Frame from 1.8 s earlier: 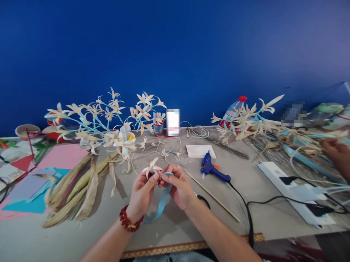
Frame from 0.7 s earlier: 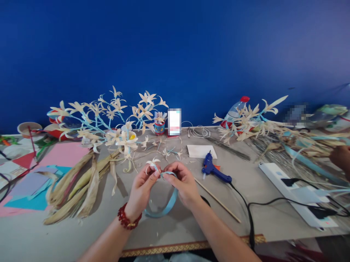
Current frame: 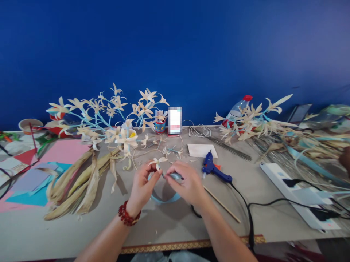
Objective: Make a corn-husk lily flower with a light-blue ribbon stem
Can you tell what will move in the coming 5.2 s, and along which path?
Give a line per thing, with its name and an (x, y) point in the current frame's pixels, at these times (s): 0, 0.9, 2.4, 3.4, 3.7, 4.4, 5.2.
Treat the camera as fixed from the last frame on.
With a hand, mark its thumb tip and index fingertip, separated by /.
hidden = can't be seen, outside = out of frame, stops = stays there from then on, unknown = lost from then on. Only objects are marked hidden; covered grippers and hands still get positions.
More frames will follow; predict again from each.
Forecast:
right hand: (168, 176)/(168, 178) (169, 177)/(165, 180) (167, 173)/(165, 174) (166, 175)/(163, 176) (166, 173)/(167, 174) (169, 171)/(171, 170) (163, 179)/(170, 173)

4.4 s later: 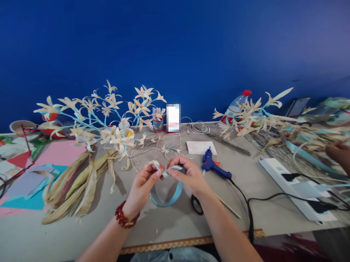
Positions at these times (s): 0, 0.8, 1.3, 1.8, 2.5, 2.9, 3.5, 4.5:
left hand: (161, 171)/(163, 171) (164, 173)/(165, 174) (165, 174)/(167, 175) (166, 174)/(168, 176) (164, 176)/(164, 176) (162, 172)/(162, 172) (162, 173)/(161, 174) (164, 174)/(163, 175)
right hand: (168, 170)/(170, 169) (162, 178)/(168, 172) (168, 172)/(171, 177) (167, 179)/(171, 178) (165, 181)/(167, 181) (165, 176)/(167, 179) (165, 177)/(168, 178) (167, 181)/(168, 177)

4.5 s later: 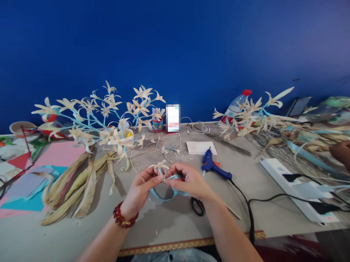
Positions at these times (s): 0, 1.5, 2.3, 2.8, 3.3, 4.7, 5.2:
right hand: (166, 182)/(168, 179) (163, 183)/(164, 184) (164, 178)/(164, 181) (163, 181)/(163, 181) (161, 181)/(163, 180) (163, 176)/(165, 175) (164, 180)/(167, 178)

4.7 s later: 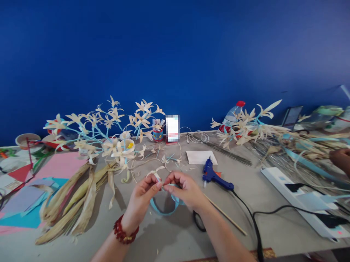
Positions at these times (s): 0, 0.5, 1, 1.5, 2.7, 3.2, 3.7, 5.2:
corn-husk lily flower: (156, 175) (156, 176) (157, 176) (158, 175) (157, 176) (157, 173) (154, 177) (134, 218)
light-blue ribbon: (173, 209) (173, 207) (173, 204) (172, 205) (170, 209) (170, 209) (171, 211) (164, 237)
left hand: (161, 182)/(160, 184) (162, 184)/(161, 187) (162, 185)/(162, 188) (161, 184)/(161, 187) (161, 184)/(161, 187) (160, 184)/(159, 186) (162, 186)/(161, 186) (154, 208)/(157, 211)
right hand: (163, 187)/(165, 186) (164, 191)/(167, 189) (163, 192)/(167, 190) (163, 191)/(168, 191) (162, 191)/(166, 192) (161, 189)/(166, 190) (163, 188)/(166, 189) (189, 215)/(188, 224)

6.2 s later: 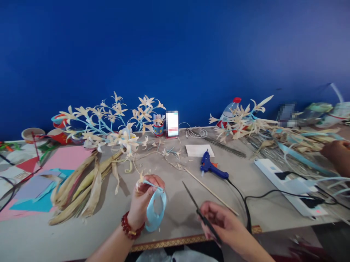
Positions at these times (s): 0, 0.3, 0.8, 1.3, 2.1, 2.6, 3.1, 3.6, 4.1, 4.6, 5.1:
corn-husk lily flower: (142, 180) (143, 181) (145, 182) (146, 182) (147, 181) (148, 180) (149, 179) (150, 177) stops
light-blue ribbon: (156, 210) (155, 210) (156, 210) (158, 209) (159, 209) (159, 208) (159, 208) (162, 200) (161, 199) (160, 197) (161, 195)
black-handled scissors: (202, 216) (191, 227) (190, 223) (191, 223) (190, 222) (190, 221) (190, 220) (190, 220) (190, 219) (188, 219) (185, 221)
right hand: (202, 221)/(205, 219) (191, 244)/(198, 232) (198, 239)/(195, 229) (190, 237)/(196, 227) (191, 239)/(195, 227) (192, 236)/(196, 226) (186, 233)/(196, 225) (188, 234)/(195, 225) (186, 230)/(194, 222) (186, 229)/(191, 222) (191, 233)/(186, 229)

